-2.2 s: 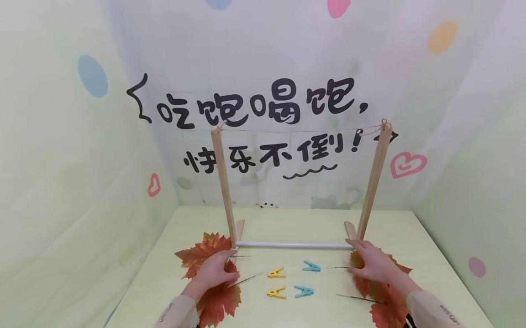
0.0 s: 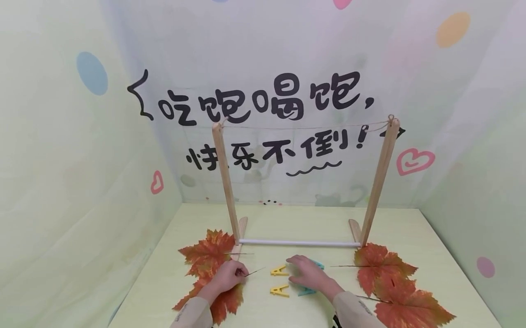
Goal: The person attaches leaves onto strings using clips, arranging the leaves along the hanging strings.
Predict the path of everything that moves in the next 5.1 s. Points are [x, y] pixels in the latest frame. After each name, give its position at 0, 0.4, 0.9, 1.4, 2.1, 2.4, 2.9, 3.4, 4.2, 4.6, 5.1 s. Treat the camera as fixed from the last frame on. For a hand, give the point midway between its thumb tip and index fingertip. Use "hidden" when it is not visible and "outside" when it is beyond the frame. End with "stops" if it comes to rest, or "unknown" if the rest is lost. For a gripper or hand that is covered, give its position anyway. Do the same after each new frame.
red-orange maple leaf: [217, 296] [216, 296] [217, 296] [217, 293] [217, 274] [219, 258] [230, 240] [244, 212] [251, 185] stops
yellow clothespin: [279, 272] [279, 272] [279, 272] [284, 266] [293, 247] [294, 238] [294, 222] [295, 209] [291, 187] [283, 171] [274, 145]
left hand: [239, 276] [237, 274] [238, 274] [234, 269] [230, 248] [228, 233] [232, 211] [237, 182] [243, 152] [244, 149] [244, 147]
right hand: [279, 267] [277, 268] [276, 271] [281, 265] [290, 246] [291, 237] [293, 221] [293, 208] [289, 186] [282, 169] [273, 145]

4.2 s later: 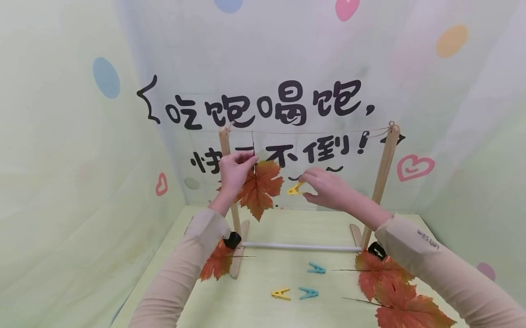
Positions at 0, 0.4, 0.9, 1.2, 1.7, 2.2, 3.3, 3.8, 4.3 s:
yellow clothespin: [294, 190] [287, 174] [279, 149] [273, 141] [271, 128] [266, 126] [258, 129] stops
right hand: [293, 189] [286, 171] [278, 148] [272, 138] [269, 127] [263, 124] [255, 125] [256, 126] [261, 127]

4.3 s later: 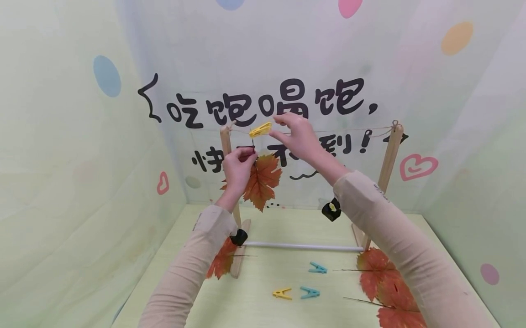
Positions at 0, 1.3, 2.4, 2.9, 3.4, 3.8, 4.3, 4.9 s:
red-orange maple leaf: [220, 258] [220, 258] [220, 258] [220, 258] [220, 258] [214, 244] [212, 245] [212, 255]
left hand: [248, 151] [244, 183] [239, 249] [242, 254] [240, 256] [236, 254] [235, 252] [236, 248]
right hand: [263, 126] [289, 176] [288, 250] [279, 268] [276, 276] [275, 283] [276, 289] [279, 290]

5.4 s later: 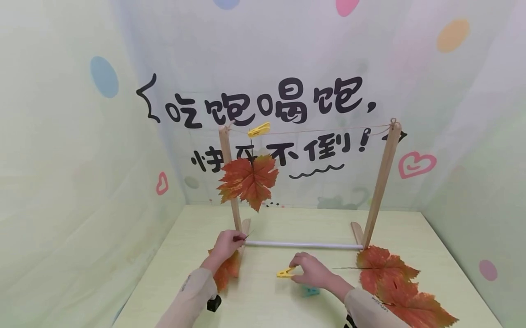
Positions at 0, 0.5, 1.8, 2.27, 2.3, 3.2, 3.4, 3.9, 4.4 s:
red-orange maple leaf: [225, 268] [244, 264] [280, 231] [284, 212] [285, 212] [288, 186] [287, 185] stops
yellow clothespin: [285, 273] [293, 255] [309, 199] [315, 180] [315, 179] [315, 149] [312, 145] [305, 135] [301, 128]
left hand: [238, 240] [245, 228] [268, 200] [274, 182] [275, 181] [278, 152] [277, 150] [278, 147] [278, 146]
right hand: [281, 272] [289, 254] [307, 198] [312, 180] [312, 179] [312, 149] [309, 144] [303, 136] [298, 130]

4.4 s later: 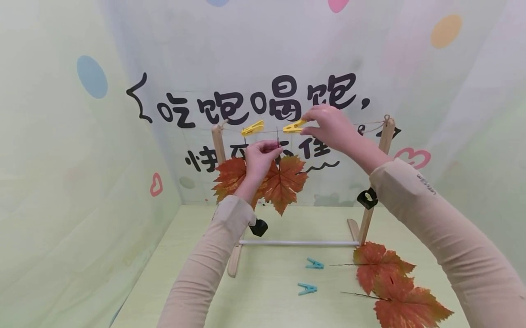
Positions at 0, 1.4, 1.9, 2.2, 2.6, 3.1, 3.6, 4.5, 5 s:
left hand: [272, 145] [272, 145] [272, 145] [272, 145] [273, 147] [269, 149] [270, 156] [283, 194] [286, 212]
right hand: [292, 128] [283, 127] [282, 129] [282, 127] [285, 126] [302, 133] [315, 154] [344, 209] [354, 234]

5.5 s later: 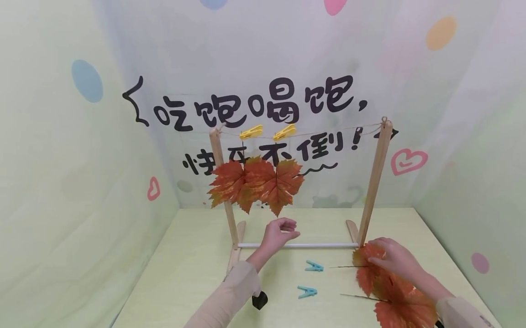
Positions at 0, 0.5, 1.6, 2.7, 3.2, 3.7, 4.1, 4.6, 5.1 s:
red-orange maple leaf: [402, 305] [402, 305] [402, 305] [404, 309] [401, 311] [388, 310] [357, 298] [328, 278] [297, 269]
left hand: [289, 227] [304, 242] [337, 278] [341, 295] [339, 290] [336, 276] [322, 256] [296, 238] [268, 230]
right hand: [358, 250] [359, 259] [363, 266] [360, 272] [360, 270] [361, 259] [351, 247] [334, 245] [311, 254]

